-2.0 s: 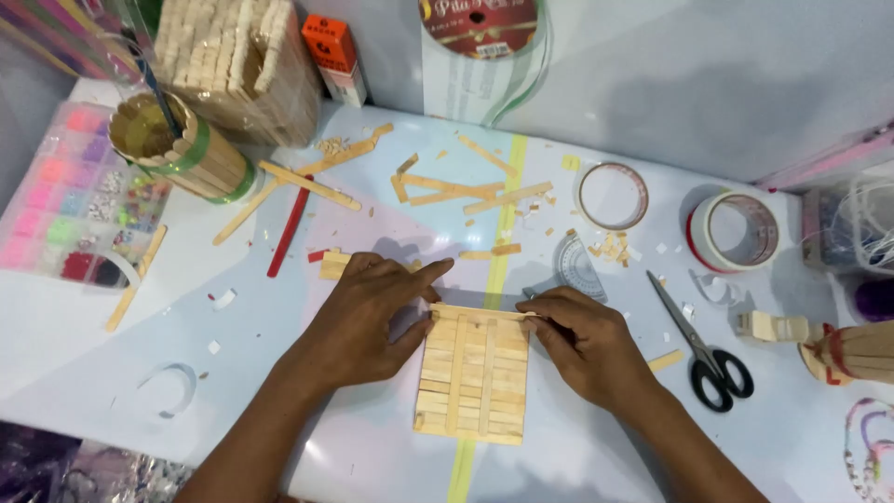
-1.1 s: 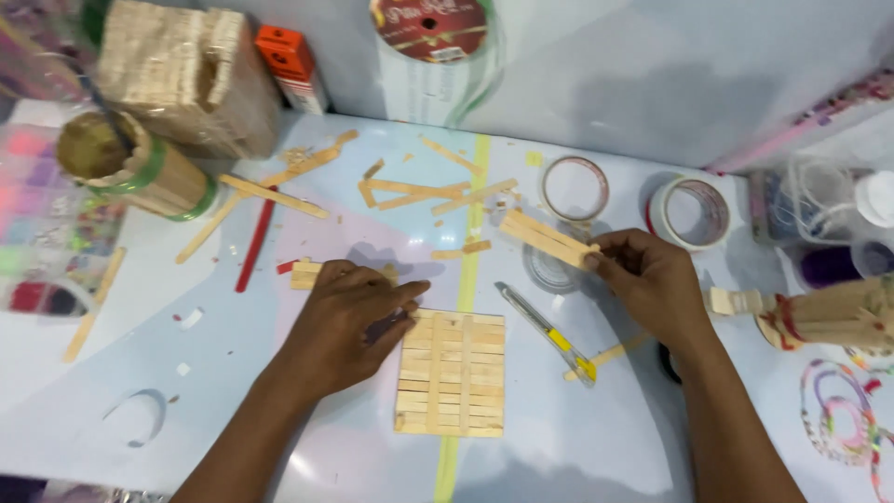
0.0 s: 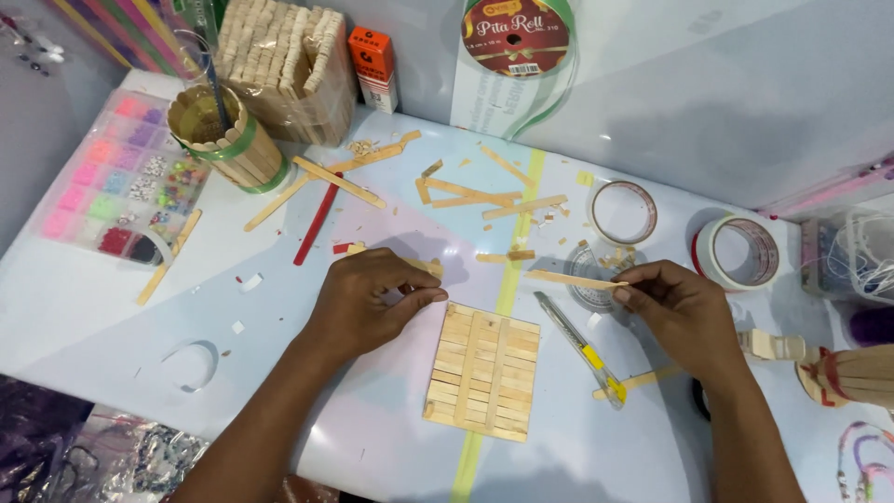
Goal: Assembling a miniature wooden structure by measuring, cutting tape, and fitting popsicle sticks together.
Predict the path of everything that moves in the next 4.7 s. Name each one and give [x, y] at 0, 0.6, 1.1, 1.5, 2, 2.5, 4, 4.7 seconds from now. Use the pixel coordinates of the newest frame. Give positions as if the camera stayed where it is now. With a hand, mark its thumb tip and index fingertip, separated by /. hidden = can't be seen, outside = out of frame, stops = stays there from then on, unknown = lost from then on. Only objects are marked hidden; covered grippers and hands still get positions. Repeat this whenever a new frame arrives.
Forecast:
narrow popsicle-stick side panel: [576, 281] [565, 278] [522, 308] [507, 315] [507, 309] [527, 293] [543, 322] [539, 319]
narrow popsicle-stick side panel: [415, 265] [415, 265] [415, 265] [415, 265] [415, 265] hidden [412, 284] [401, 296]
left hand: [443, 296]/[436, 288] [424, 289]/[403, 292] [461, 298]/[462, 291] [458, 301]/[461, 301] [466, 311]/[466, 274] [429, 265]/[436, 275] [405, 298]/[403, 254] [457, 417]/[455, 332]
right hand: [620, 293]/[621, 284] [614, 294]/[618, 286] [588, 316]/[585, 320] [563, 326]/[561, 310] [557, 324]/[554, 313] [570, 310]/[569, 305] [576, 353]/[576, 348] [572, 350]/[566, 337]

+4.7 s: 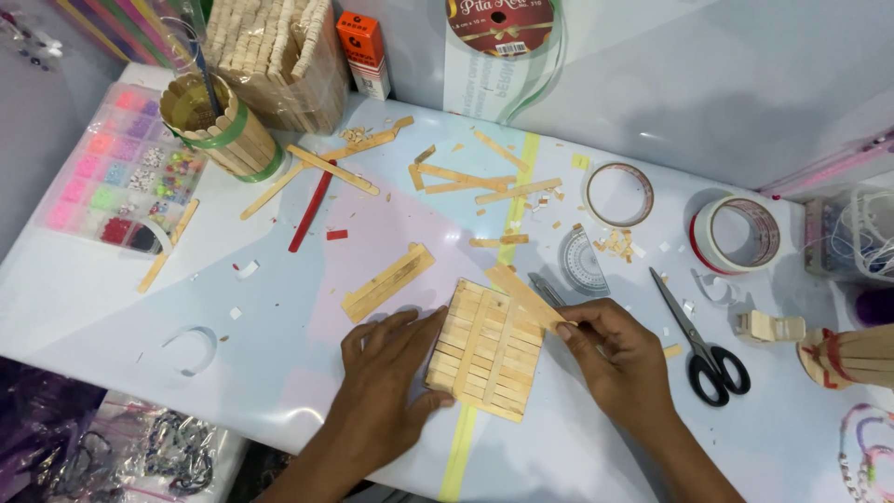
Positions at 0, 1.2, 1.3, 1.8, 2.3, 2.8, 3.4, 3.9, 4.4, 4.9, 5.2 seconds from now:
square popsicle-stick panel: [486, 349] [488, 339] [497, 339] [517, 351] [507, 387] stops
narrow popsicle-stick side panel: [529, 300] [556, 290] [570, 287] [530, 313] [558, 294] [496, 320] [493, 324] stops
left hand: [449, 399]/[444, 314] [445, 326]/[423, 260] [454, 324]/[435, 262] [477, 325]/[459, 264] [478, 308]/[486, 262] [526, 432]/[526, 391] [527, 431]/[525, 388] [527, 431]/[525, 388] [525, 432]/[523, 389] [447, 354]/[435, 302] [450, 354]/[441, 298]
right hand: [563, 331]/[556, 318] [588, 323]/[588, 318] [607, 318]/[606, 306] [600, 320]/[595, 311] [611, 314]/[598, 299] [544, 317]/[527, 307] [538, 321]/[523, 310] stops

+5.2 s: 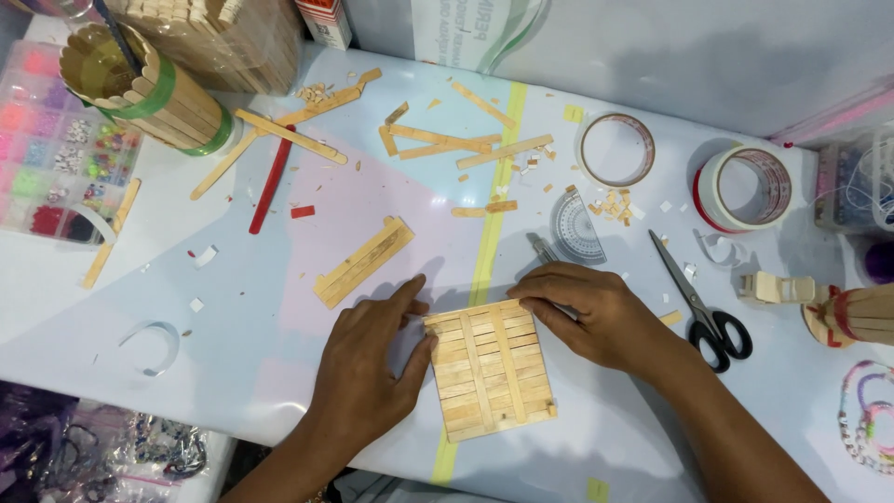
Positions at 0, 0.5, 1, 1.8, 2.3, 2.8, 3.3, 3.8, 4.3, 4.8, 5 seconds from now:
square popsicle-stick panel: [492, 370] [493, 373] [531, 383] [539, 385] [541, 394] stops
narrow popsicle-stick side panel: [476, 310] [477, 312] [489, 339] [498, 342] [514, 336] [518, 338] [515, 333] stops
left hand: [431, 340]/[418, 280] [432, 342]/[431, 295] [468, 384]/[463, 353] [478, 382]/[485, 353] [478, 374]/[484, 360] [482, 371]/[490, 357] [477, 372]/[485, 354] stops
right hand: [526, 307]/[509, 292] [528, 305]/[506, 291] [537, 312]/[511, 298] [543, 313]/[516, 299] [557, 347]/[557, 317] [552, 325]/[552, 303] [554, 326]/[546, 303] [560, 319]/[543, 299] stops

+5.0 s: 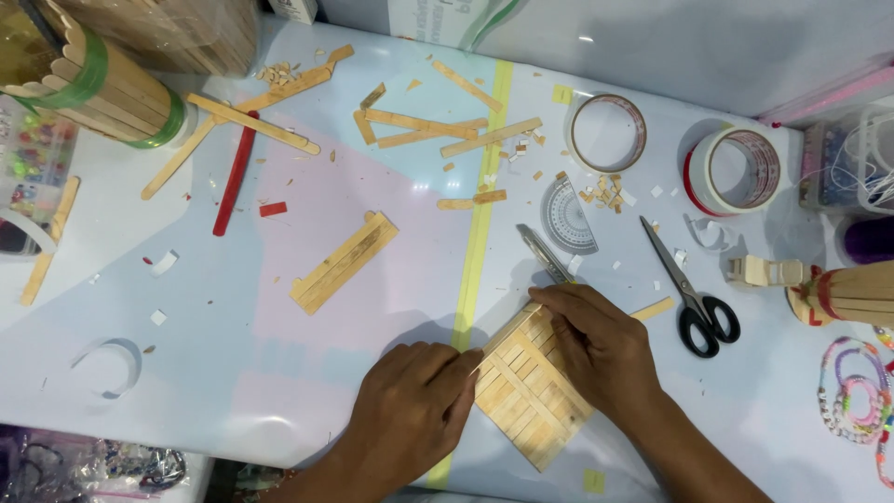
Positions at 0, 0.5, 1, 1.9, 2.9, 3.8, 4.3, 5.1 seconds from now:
right hand: [554, 310]/[534, 292] [557, 312]/[541, 287] [564, 317]/[557, 286] [575, 315]/[565, 279] [561, 331]/[561, 313] [549, 326]/[549, 314] [547, 321]/[551, 317] [570, 325]/[569, 317]

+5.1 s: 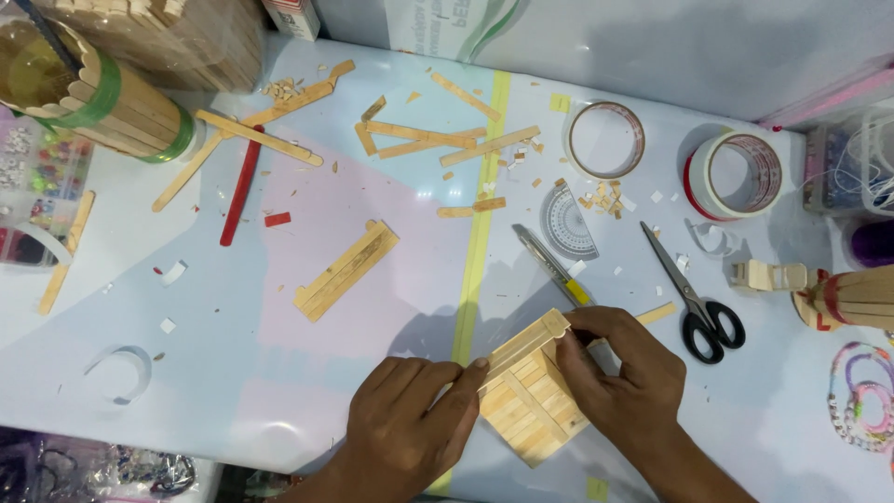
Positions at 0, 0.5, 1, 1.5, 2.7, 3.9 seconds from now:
narrow popsicle-stick side panel: [522, 347] [525, 344] [524, 343] [527, 344] [526, 343] [494, 315]
left hand: [474, 376]/[482, 365] [476, 375]/[482, 362] [472, 370]/[484, 360] [476, 373]/[489, 360] [475, 374]/[489, 362] [459, 352]/[466, 339]
right hand: [570, 331]/[568, 323] [570, 328]/[565, 303] stops

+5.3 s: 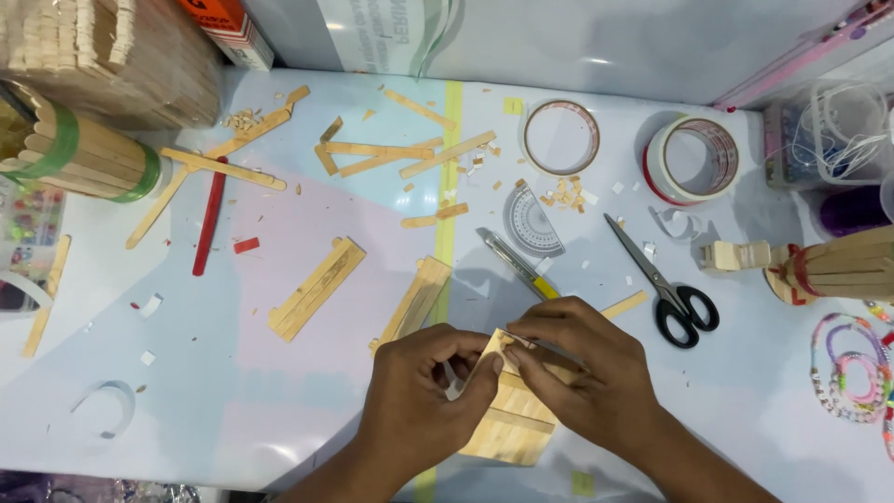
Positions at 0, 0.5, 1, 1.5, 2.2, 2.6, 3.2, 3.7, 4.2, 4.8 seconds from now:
square popsicle-stick panel: [511, 402] [511, 410] [502, 412] [507, 406] [518, 406] [515, 406] [521, 420] [531, 423] stops
tiny wooden piece: [508, 345] [514, 349] [509, 344] [513, 337] [553, 316] [538, 328] [547, 341] [564, 337] [550, 347] [543, 358]
left hand: [499, 360]/[499, 364] [507, 367]/[503, 375] [506, 360]/[508, 359] [500, 359]/[502, 355] [502, 357]/[499, 333] [502, 353]/[503, 334] [504, 348]/[507, 357] [514, 347]/[514, 318] [548, 357]/[555, 331] [534, 356]/[553, 340]
right hand: [510, 355]/[510, 329] [521, 346]/[518, 337] [517, 348]/[512, 340] [519, 344]/[514, 336] [559, 322]/[541, 324] [541, 339]/[537, 327] [555, 353]/[544, 340] [573, 341]/[552, 343] [558, 351]/[543, 352] [553, 360]/[527, 344]

